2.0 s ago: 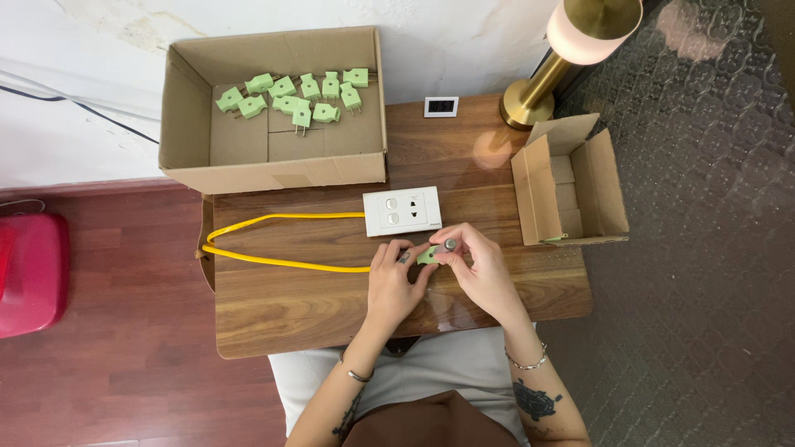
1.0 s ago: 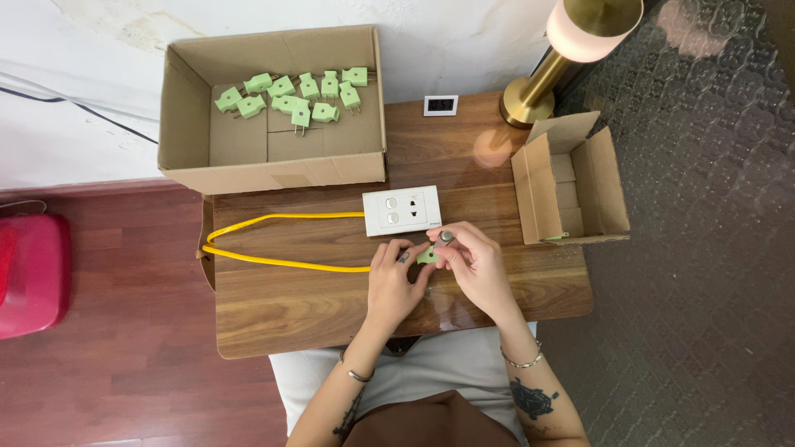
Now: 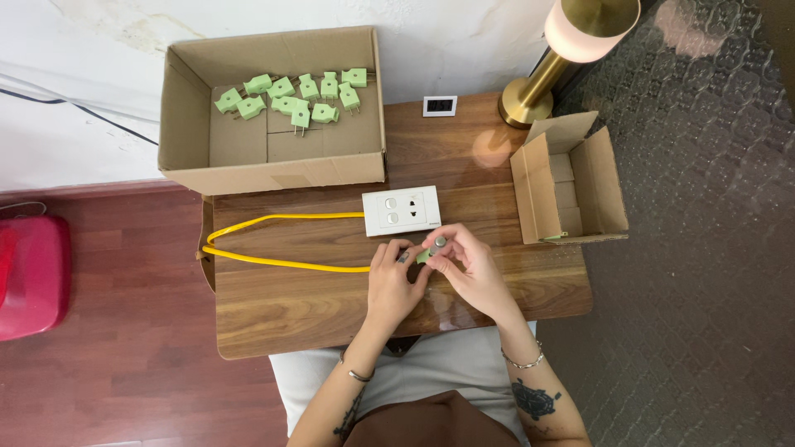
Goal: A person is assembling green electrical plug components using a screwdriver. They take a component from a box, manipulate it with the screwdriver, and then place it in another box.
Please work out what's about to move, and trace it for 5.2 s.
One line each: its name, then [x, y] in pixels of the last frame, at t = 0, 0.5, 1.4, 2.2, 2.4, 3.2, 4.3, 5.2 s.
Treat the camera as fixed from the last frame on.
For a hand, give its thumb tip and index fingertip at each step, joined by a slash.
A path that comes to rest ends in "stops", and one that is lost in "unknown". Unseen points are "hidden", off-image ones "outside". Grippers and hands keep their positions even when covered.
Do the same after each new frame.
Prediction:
right hand: [427, 255]/[427, 235] [434, 252]/[429, 243] [425, 256]/[432, 245] [432, 256]/[432, 224] [427, 258]/[433, 236] [426, 261]/[434, 233] [428, 257]/[438, 246] [428, 256]/[436, 237]

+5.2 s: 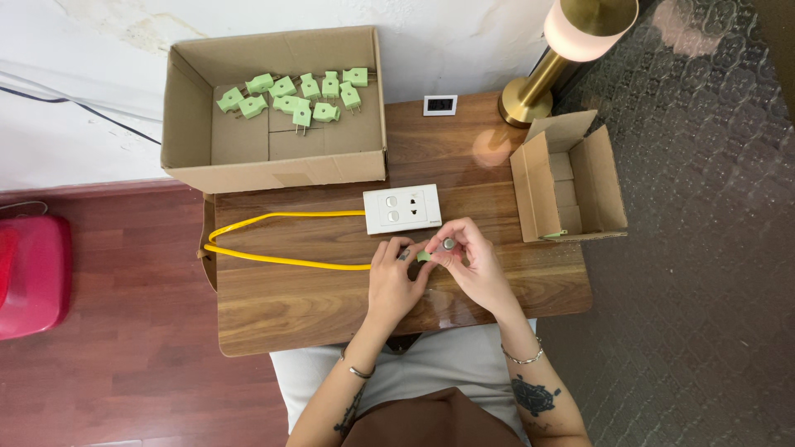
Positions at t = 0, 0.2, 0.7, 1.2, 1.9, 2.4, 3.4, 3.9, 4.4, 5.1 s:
clear-handled screwdriver: [443, 246] [443, 245] [438, 242] [442, 247] [446, 246] [461, 244] [485, 219] stops
right hand: [428, 253]/[437, 234] [431, 250]/[438, 239] [442, 244]/[429, 228] [430, 252]/[436, 241] [431, 254]/[441, 238] [454, 245]/[459, 235] [473, 246]/[466, 242] [458, 243]/[454, 237] [460, 242]/[456, 236] [436, 262]/[436, 249]

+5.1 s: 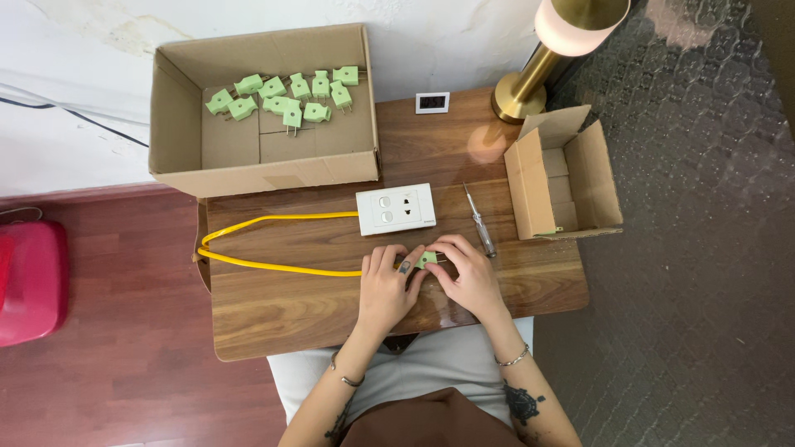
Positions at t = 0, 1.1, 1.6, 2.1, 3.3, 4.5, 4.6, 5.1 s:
green plug cover: [426, 260] [423, 263] [430, 256] [440, 239] [432, 235] stops
left hand: [424, 271]/[421, 251] [404, 267]/[404, 269] stops
right hand: [429, 263]/[428, 250] [423, 273]/[425, 254] [428, 267]/[430, 247] [444, 248]/[443, 228] [445, 246]/[434, 236] [444, 262]/[442, 260] [444, 261]/[443, 261] [454, 255]/[451, 256]

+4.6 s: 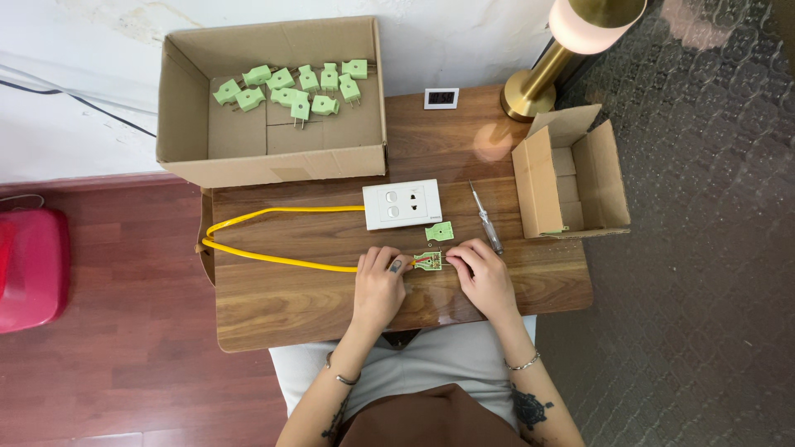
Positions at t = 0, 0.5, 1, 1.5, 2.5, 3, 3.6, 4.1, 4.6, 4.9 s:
left hand: [410, 262]/[410, 264] [410, 263]/[410, 265] [409, 262]/[409, 265] [410, 263]/[409, 265] [409, 263]/[409, 265] [410, 263]/[410, 264] [391, 251]/[396, 250] [400, 236]/[403, 235] [398, 240]/[400, 237] [396, 242]/[398, 237]
right hand: [450, 257]/[448, 257] [459, 251]/[456, 253] [460, 248]/[457, 246] [448, 268]/[448, 265] [461, 257]/[459, 256] [438, 270]/[439, 254] stops

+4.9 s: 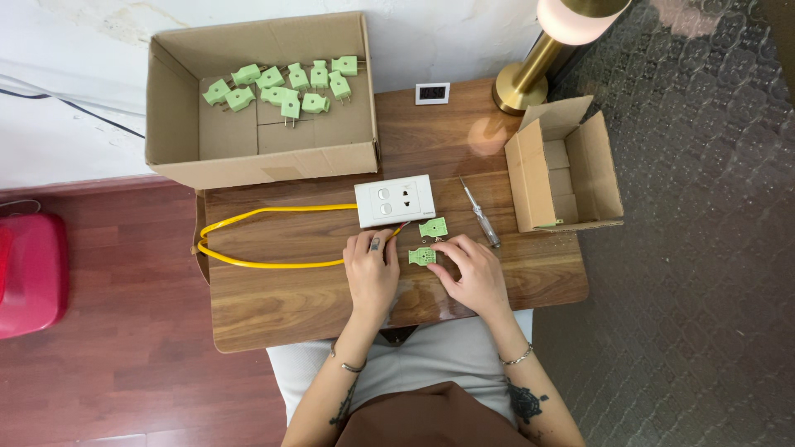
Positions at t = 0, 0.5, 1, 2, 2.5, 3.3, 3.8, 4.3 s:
left hand: [389, 239]/[390, 233] [397, 244]/[395, 239] [421, 267]/[414, 248] stops
right hand: [431, 266]/[431, 249] [431, 265]/[431, 249] [444, 253]/[445, 248] [447, 252]/[446, 252] [438, 258]/[437, 258] [452, 244]/[450, 242] [453, 244]/[452, 245] [442, 251]/[442, 252]

